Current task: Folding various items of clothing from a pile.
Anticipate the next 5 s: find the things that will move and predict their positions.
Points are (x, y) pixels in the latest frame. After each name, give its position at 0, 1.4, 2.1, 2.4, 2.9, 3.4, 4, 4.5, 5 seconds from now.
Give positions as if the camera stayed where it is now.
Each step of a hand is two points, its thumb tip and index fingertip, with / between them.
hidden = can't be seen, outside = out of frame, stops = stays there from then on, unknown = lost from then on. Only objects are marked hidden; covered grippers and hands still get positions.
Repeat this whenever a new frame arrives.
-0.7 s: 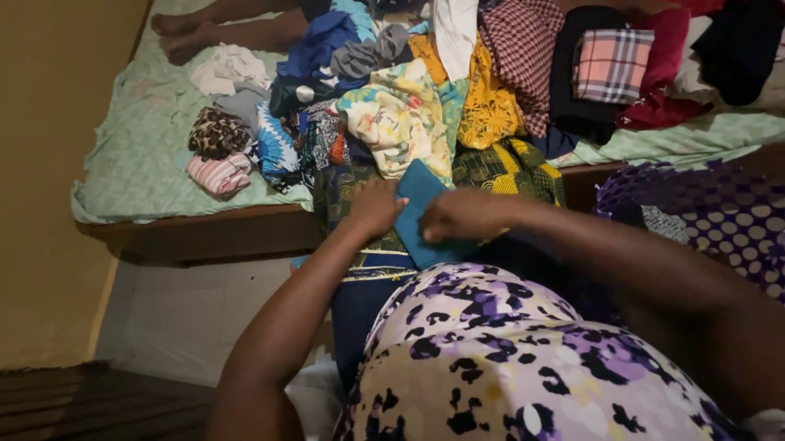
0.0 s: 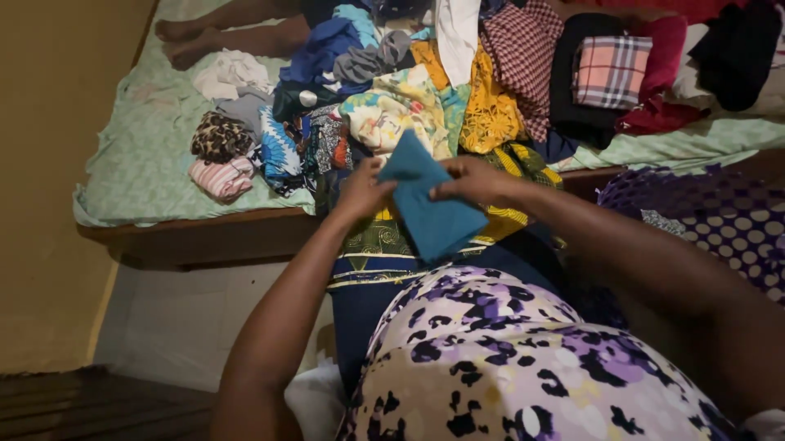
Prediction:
teal cloth: (429, 200) (420, 146) (416, 163) (431, 138) (432, 161) (397, 180) (419, 191) (435, 178) (423, 172)
left hand: (397, 188)/(382, 161) (403, 167)/(396, 137) (394, 168)/(393, 140) (403, 164)/(411, 158) (395, 161)/(409, 160) (366, 140)/(385, 133) (416, 165)/(416, 139) (426, 169)/(424, 134) (423, 158)/(399, 124)
right hand: (434, 200)/(425, 189) (446, 155)/(435, 124) (438, 174)/(436, 125) (450, 142)/(448, 128) (445, 146)/(441, 101) (413, 247)/(379, 197) (404, 220)/(402, 153) (431, 183)/(435, 120) (430, 198)/(429, 168)

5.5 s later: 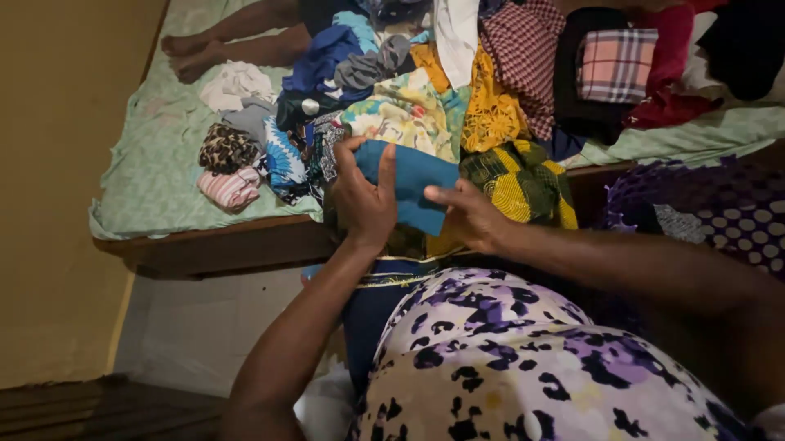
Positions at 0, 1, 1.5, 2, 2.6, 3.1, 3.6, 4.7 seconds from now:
teal cloth: (410, 184) (403, 149) (392, 162) (463, 156) (438, 168) (428, 152) (510, 80) (633, 44)
left hand: (392, 149)/(366, 139) (360, 141)/(400, 130) (368, 143)/(384, 131) (420, 156)/(450, 135) (415, 153)/(413, 134) (427, 136)/(413, 124) (511, 86)/(477, 55) (629, 74)/(609, 32)
right hand: (428, 194)/(418, 170) (447, 178)/(426, 135) (429, 187)/(421, 135) (407, 226)/(405, 138) (480, 99)/(448, 114) (441, 148)/(441, 132) (522, 88)/(537, 55) (658, 43)/(674, 14)

